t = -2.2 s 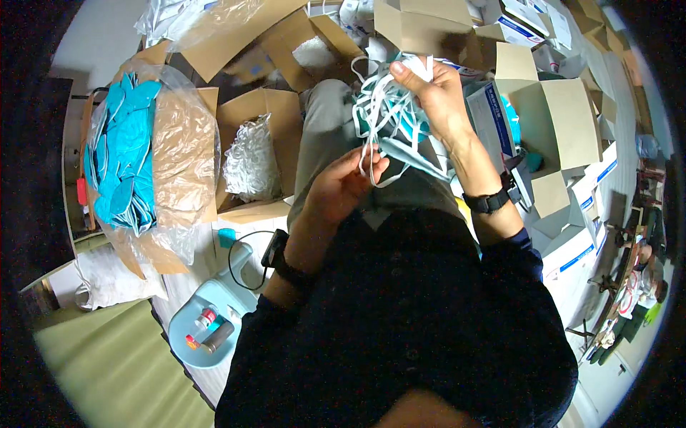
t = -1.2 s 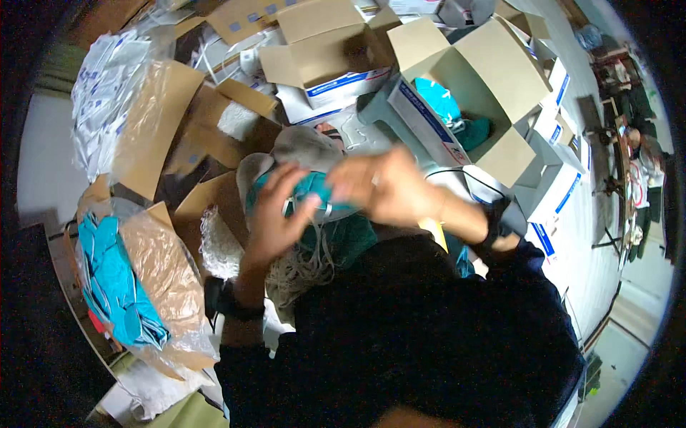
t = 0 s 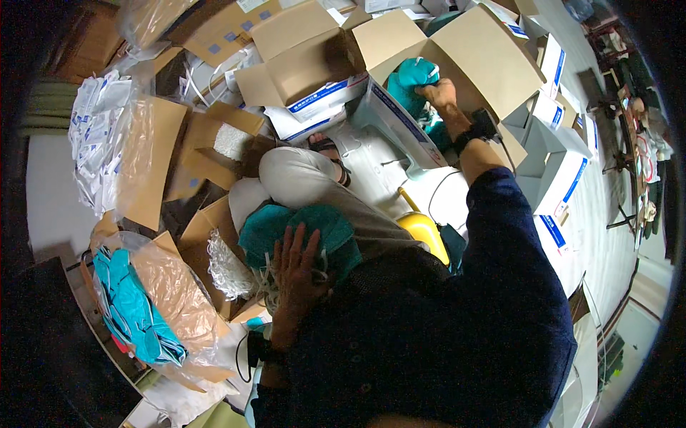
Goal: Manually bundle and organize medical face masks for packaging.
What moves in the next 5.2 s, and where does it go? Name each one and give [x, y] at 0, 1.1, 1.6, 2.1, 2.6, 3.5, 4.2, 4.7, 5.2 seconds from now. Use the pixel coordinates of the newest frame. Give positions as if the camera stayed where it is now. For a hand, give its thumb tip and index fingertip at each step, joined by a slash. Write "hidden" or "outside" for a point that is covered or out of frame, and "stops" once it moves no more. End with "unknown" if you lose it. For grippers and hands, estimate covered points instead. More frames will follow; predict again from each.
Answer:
bundle of teal face masks: [295, 228] [332, 276] stops
teal face mask with white straps: hidden [279, 133] [289, 233] [312, 172] [270, 186] [259, 162] [295, 226] [310, 207] [327, 217]
teal face mask with white straps: hidden hidden hidden [283, 246] [284, 278] stops
left hand: [332, 272]/[315, 233] [272, 247]/[251, 225] [271, 260]/[274, 251] [295, 261]/[253, 243] [247, 222]/[252, 218] [294, 218]/[285, 209] [256, 213]/[285, 222] [269, 224]/[284, 243] [274, 250]/[287, 264]
right hand: [416, 94]/[419, 89] [297, 165]/[294, 147] [297, 233]/[291, 226] [317, 184]/[308, 176] [318, 156]/[291, 164] [267, 154]/[276, 155] [284, 181]/[272, 163] [287, 144]/[297, 144] [298, 152]/[308, 148]

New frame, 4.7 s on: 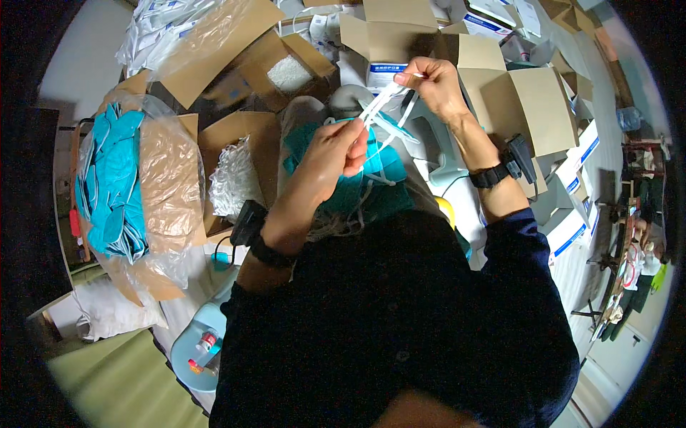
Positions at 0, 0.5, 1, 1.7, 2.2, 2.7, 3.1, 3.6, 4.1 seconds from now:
teal face mask with white straps: [394, 128] [407, 142] [385, 125] [430, 132] [391, 143] [398, 151] hidden hidden hidden
teal face mask with white straps: [354, 171] [354, 171] [354, 171] [354, 171] [335, 148] [339, 147] [356, 123] [365, 102] [388, 89]
left hand: [360, 118]/[361, 143] [346, 146]/[350, 165] [356, 139]/[384, 146] [309, 154]/[300, 159] [324, 171]/[308, 179] [321, 163]/[318, 165] [338, 141]/[335, 131] [353, 137]/[349, 133] [282, 148]/[284, 140]
right hand: [395, 75]/[402, 80] [405, 83]/[410, 87] [445, 75]/[430, 95] [420, 107]/[423, 110] [352, 205]/[353, 168] [350, 202]/[344, 167] [383, 117]/[377, 122] [398, 87]/[381, 92] [414, 80]/[404, 88]

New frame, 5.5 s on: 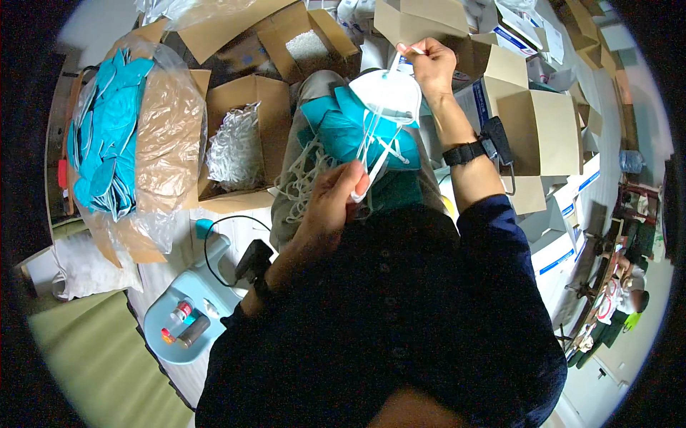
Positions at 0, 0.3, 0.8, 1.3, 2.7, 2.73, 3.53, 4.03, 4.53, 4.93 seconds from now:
teal face mask with white straps: [388, 96] [391, 106] [388, 120] [430, 152] [426, 114] [427, 114] hidden hidden hidden hidden
teal face mask with white straps: [354, 134] [354, 134] [355, 130] [356, 127] [414, 42] [416, 43] [395, 61] [384, 72] [386, 50] [436, 102]
left hand: [358, 162]/[359, 194] [353, 170]/[358, 194] [350, 123]/[369, 139] [337, 92]/[339, 107] [389, 81]/[389, 88] [380, 84]/[382, 89] [364, 87]/[373, 107] [402, 79]/[402, 103] [378, 152]/[381, 174] [292, 118]/[311, 127]
right hand: [398, 46]/[408, 55] [394, 50]/[401, 56] [439, 106]/[434, 108] [506, 99]/[494, 97] [444, 53]/[442, 69] [446, 53]/[444, 71] [374, 104]/[361, 77] [414, 56]/[411, 65] [455, 21]/[448, 22] [478, 35]/[465, 46]

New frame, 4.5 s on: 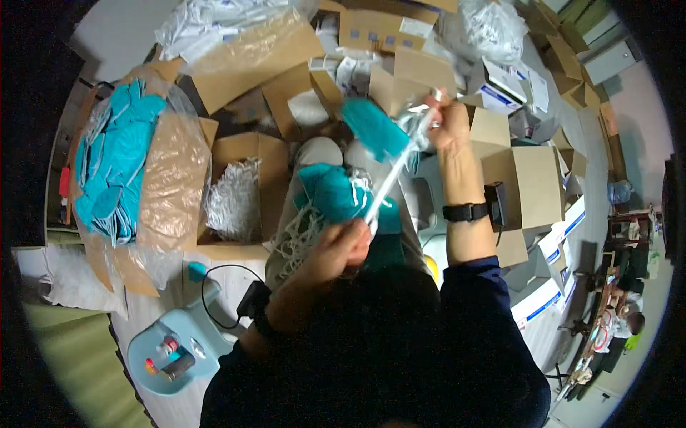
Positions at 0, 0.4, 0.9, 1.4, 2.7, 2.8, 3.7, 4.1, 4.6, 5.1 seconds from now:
teal face mask with white straps: [375, 128] [418, 175] hidden hidden hidden hidden hidden hidden hidden hidden
teal face mask with white straps: [338, 193] [338, 193] [337, 188] [384, 163] [392, 132] [394, 133] [399, 130] [411, 139] [415, 155] [382, 207]
left hand: [364, 219]/[366, 239] [291, 183]/[307, 192] [335, 202]/[326, 209] [352, 187]/[349, 181] [371, 193]/[373, 197] [363, 197]/[367, 204] [397, 184]/[397, 173] [358, 226]/[367, 227] [371, 181]/[378, 198] [386, 190]/[386, 202]
right hand: [440, 91]/[434, 93] [457, 109]/[445, 120] [349, 210]/[357, 197] [417, 158]/[403, 154] [420, 127]/[408, 136] [422, 126]/[411, 134] [432, 122]/[418, 131] [430, 126]/[421, 135] [370, 195]/[363, 176] [399, 155]/[390, 152]

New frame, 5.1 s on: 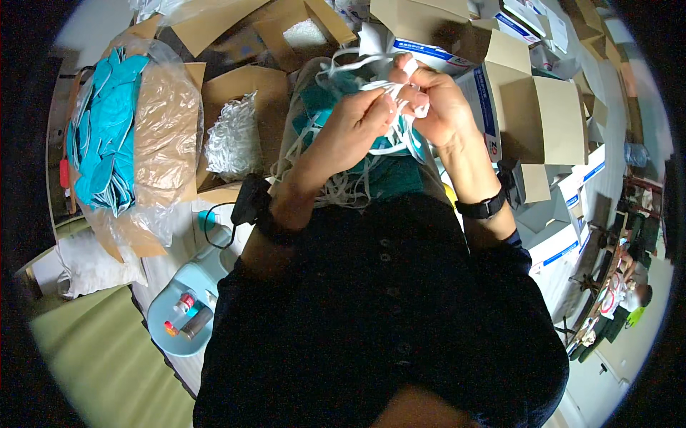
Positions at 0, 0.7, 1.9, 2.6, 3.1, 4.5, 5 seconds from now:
teal face mask with white straps: [391, 123] [362, 84] hidden hidden hidden hidden hidden
teal face mask with white straps: [385, 136] [385, 136] [412, 60] [454, 60] [425, 72] hidden hidden
left hand: [395, 103]/[395, 118] [366, 164]/[380, 183] [409, 104]/[408, 111] [345, 197]/[343, 198] [256, 122]/[274, 111] [279, 53]/[289, 50] [313, 40]/[329, 40]
right hand: [407, 65]/[396, 62] [417, 32]/[409, 27] [434, 52]/[423, 55] [490, 55]/[485, 47] [491, 48]/[472, 27] [393, 125]/[392, 109] [504, 121]/[508, 119]

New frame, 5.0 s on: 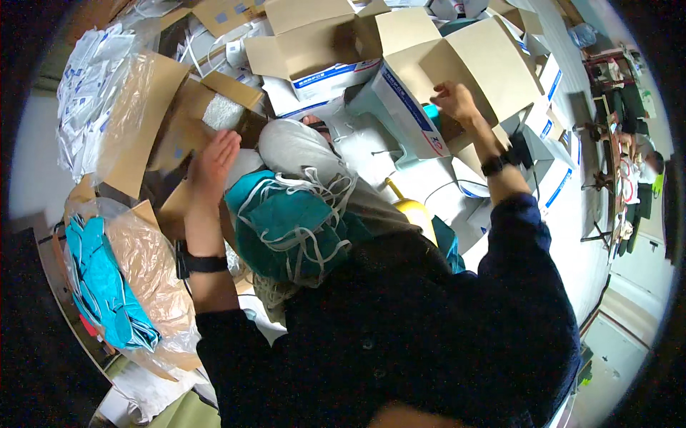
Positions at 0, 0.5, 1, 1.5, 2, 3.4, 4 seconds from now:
teal face mask with white straps: hidden hidden [419, 68] [262, 178] [153, 187] [213, 143] [215, 138]
teal face mask with white straps: [431, 111] [421, 116] [436, 52] [330, 153] [294, 147] [258, 100] [273, 85]
left hand: [211, 147]/[225, 134] [216, 181]/[222, 173] [259, 157]/[243, 135] [228, 182]/[216, 178] [161, 228]/[159, 225] [249, 182]/[244, 178] [198, 225]/[219, 220]
right hand: [431, 100]/[435, 93] [426, 124]/[428, 113] [436, 52]/[438, 48] [309, 127]/[304, 112] [316, 135]/[291, 109] [300, 83]/[267, 96] [309, 77]/[290, 82]

